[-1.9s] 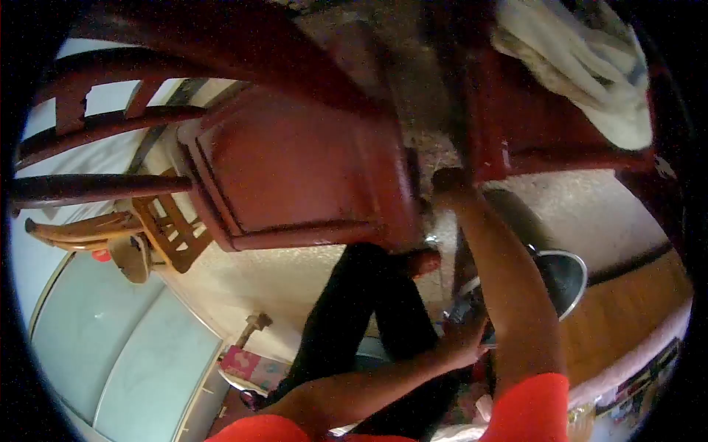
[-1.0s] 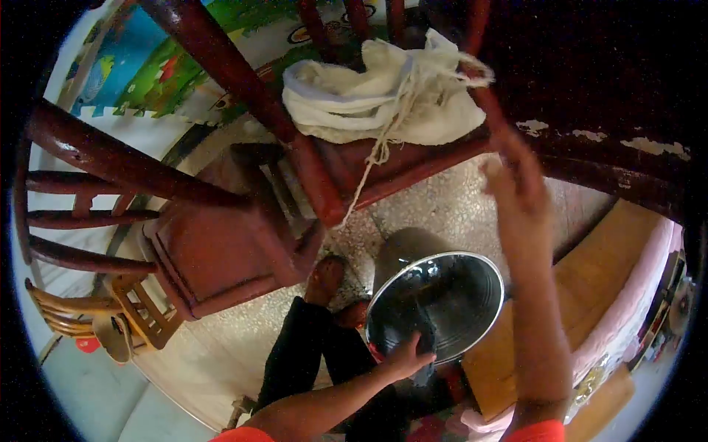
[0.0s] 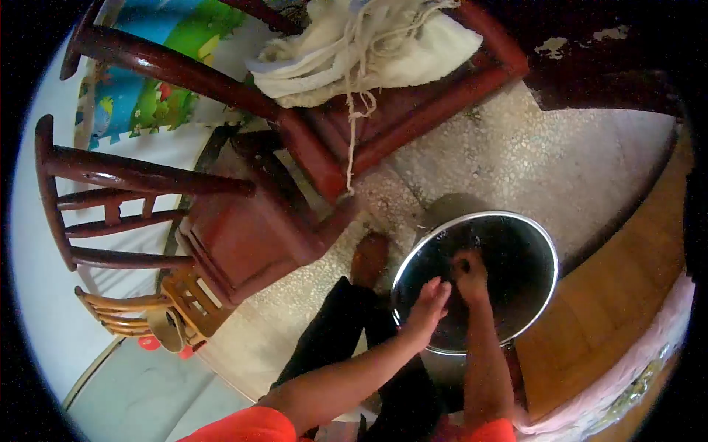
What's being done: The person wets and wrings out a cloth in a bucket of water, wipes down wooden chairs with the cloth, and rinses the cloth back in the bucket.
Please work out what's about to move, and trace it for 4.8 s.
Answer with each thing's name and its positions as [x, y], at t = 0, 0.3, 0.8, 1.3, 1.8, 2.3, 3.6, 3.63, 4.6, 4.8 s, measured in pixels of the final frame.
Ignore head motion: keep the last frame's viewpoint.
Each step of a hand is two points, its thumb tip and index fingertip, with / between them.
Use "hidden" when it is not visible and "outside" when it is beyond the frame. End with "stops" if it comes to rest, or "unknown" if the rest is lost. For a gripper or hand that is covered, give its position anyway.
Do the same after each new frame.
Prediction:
gray cleaning cloth: [456, 276] [449, 332] [467, 327] [468, 314] [460, 291] [471, 319] [227, 243] [227, 231] [235, 209] [245, 210]
left hand: [445, 285]/[440, 280] [462, 300]/[461, 297] [456, 304]/[482, 318] [475, 335]/[477, 322] [476, 323]/[469, 310] [467, 345]/[458, 297] [208, 260]/[213, 263] stops
right hand: [456, 271]/[457, 262] [457, 362]/[454, 353] [496, 307]/[469, 287] [466, 292]/[461, 275] [468, 281]/[462, 268] [483, 323]/[488, 307] [223, 256]/[240, 236] [224, 248]/[239, 226] [221, 164]/[216, 141] [239, 170]/[227, 139]

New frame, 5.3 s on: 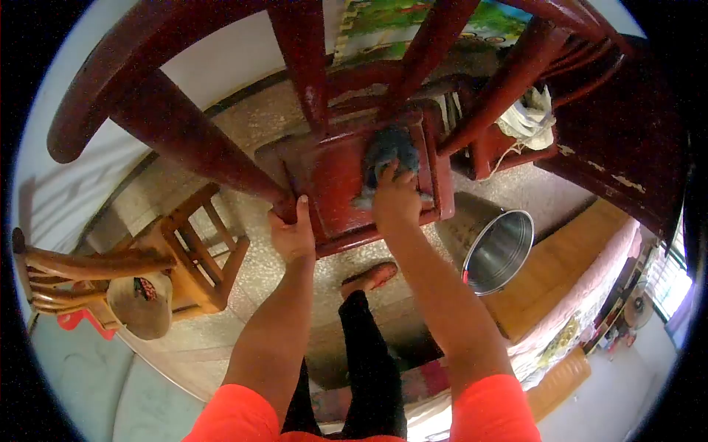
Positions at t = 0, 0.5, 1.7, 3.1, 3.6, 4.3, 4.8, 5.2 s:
gray cleaning cloth: [391, 158] [350, 165] [347, 134] [421, 89] [465, 169] [375, 141] [380, 148] [391, 167]
left hand: [301, 202]/[283, 206] [303, 198]/[282, 203] [304, 198]/[284, 203] [300, 205]/[284, 198] [299, 206]/[287, 197] [301, 210]/[284, 198] [287, 208]/[265, 197] [410, 204]/[412, 180]
right hand: [387, 188]/[398, 164] [369, 177]/[374, 161] [367, 154]/[365, 134] [426, 106]/[430, 86] [455, 179]/[460, 168] [386, 168]/[409, 150] [388, 178]/[415, 159] [415, 224]/[423, 210]

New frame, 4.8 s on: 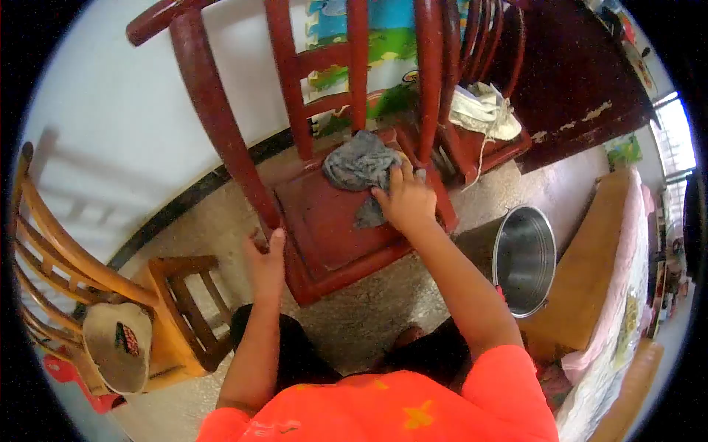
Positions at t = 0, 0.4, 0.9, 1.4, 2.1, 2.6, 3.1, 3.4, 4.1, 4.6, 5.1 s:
gray cleaning cloth: [362, 166] [374, 170] [386, 182] [397, 195] [395, 186] [420, 198] [389, 148] [391, 150] [353, 183] [341, 197] [340, 166]
dark red wooden chair: [352, 215] [368, 202] [369, 203] [361, 202] [370, 205] [365, 195] [373, 206] [375, 202] [364, 202] [365, 204] [360, 199]
left hand: [280, 236]/[258, 233] [406, 207]/[398, 179] [390, 178]/[388, 164] [393, 215]/[400, 197] [397, 177]/[404, 159] [410, 210]/[422, 202] [392, 163]/[399, 147] [394, 167]/[404, 153] [351, 193]/[356, 173] [367, 161]/[340, 134] [349, 181]/[345, 163]
right hand: [377, 194]/[397, 169] [416, 220]/[417, 196] [436, 198]/[446, 182] [435, 198]/[446, 182] [443, 197]/[450, 183] [448, 196]/[450, 186] stops

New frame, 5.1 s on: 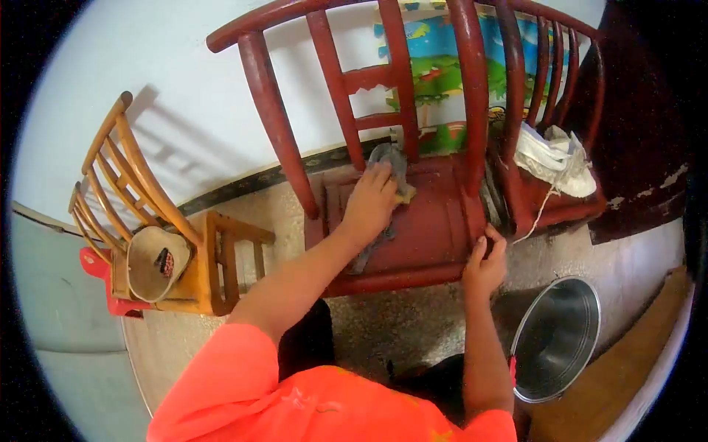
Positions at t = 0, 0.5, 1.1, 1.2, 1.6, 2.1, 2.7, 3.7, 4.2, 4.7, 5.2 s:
gray cleaning cloth: [387, 182] [364, 206] [363, 206] [362, 208] [350, 238] [256, 72] [305, 197] [378, 93] [251, 143] [328, 210] [327, 242]
left hand: [393, 199]/[392, 181] [361, 187]/[344, 164] [358, 192]/[347, 174] [358, 202]/[350, 181] [331, 232]/[333, 216] [286, 75]/[257, 71] [318, 204]/[310, 208] [378, 133]/[389, 114] [259, 164]/[268, 155] [325, 223]/[330, 200] [329, 282]/[333, 269]

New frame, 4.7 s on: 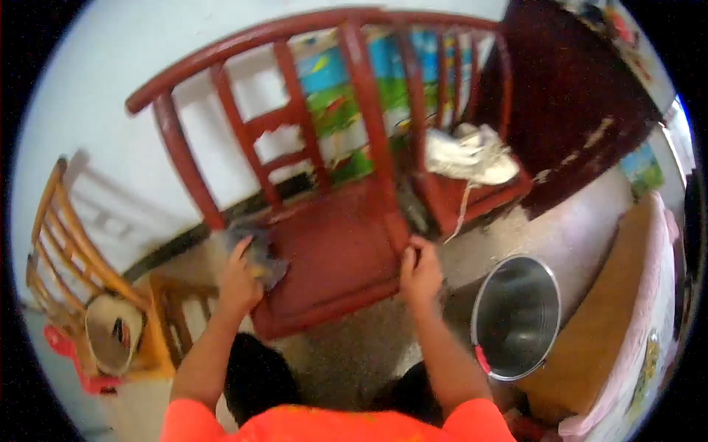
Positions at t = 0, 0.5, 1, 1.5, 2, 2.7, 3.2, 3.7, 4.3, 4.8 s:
gray cleaning cloth: [257, 254] [262, 286] [278, 250] [279, 246] [322, 225] [345, 267] [310, 293] [226, 280] [263, 228] [240, 218]
left hand: [256, 268]/[256, 245] [274, 323]/[274, 310] [286, 263]/[284, 239] [286, 250]/[285, 240] [336, 227]/[342, 214] [386, 286]/[395, 268] [320, 329]/[320, 311] [216, 272]/[214, 259] [249, 234]/[253, 220] [232, 237]/[235, 234]
right hand: [411, 249]/[417, 240] [410, 247]/[415, 239] [411, 247]/[415, 239] [410, 249]/[416, 240] [409, 250]/[415, 242] [426, 245]/[416, 239] stops

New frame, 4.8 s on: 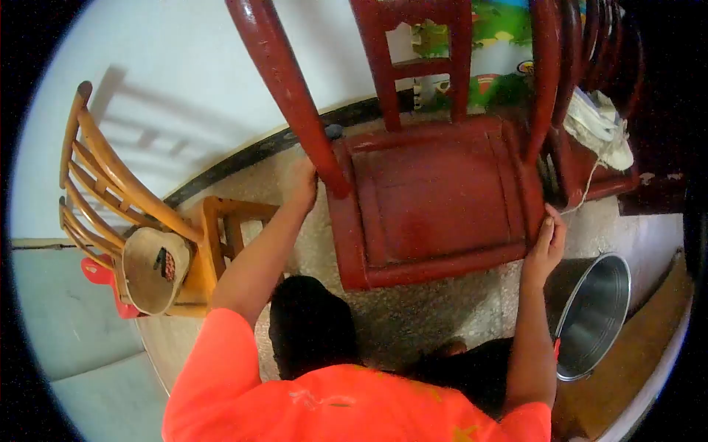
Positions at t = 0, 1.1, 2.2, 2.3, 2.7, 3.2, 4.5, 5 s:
gray cleaning cloth: [332, 133] [312, 184] [392, 176] [394, 178] [388, 255] [340, 258] [565, 242] [592, 198]
dark red wooden chair: [434, 199] [439, 200] [454, 200] [458, 202] [463, 196] [440, 197] [445, 198] [434, 182]
left hand: [318, 156]/[322, 151] [317, 214]/[323, 196] [398, 190]/[396, 176] [412, 170]/[407, 157] [384, 218]/[378, 212] [361, 213]/[339, 195] [537, 233]/[544, 207] [508, 190]/[501, 188]
right hand: [552, 219]/[549, 207] [550, 219]/[548, 207] [549, 220]/[548, 210] [549, 221]/[549, 210] [549, 223]/[551, 212] [546, 220]/[548, 210] [571, 241]/[576, 228] [589, 199]/[585, 195]

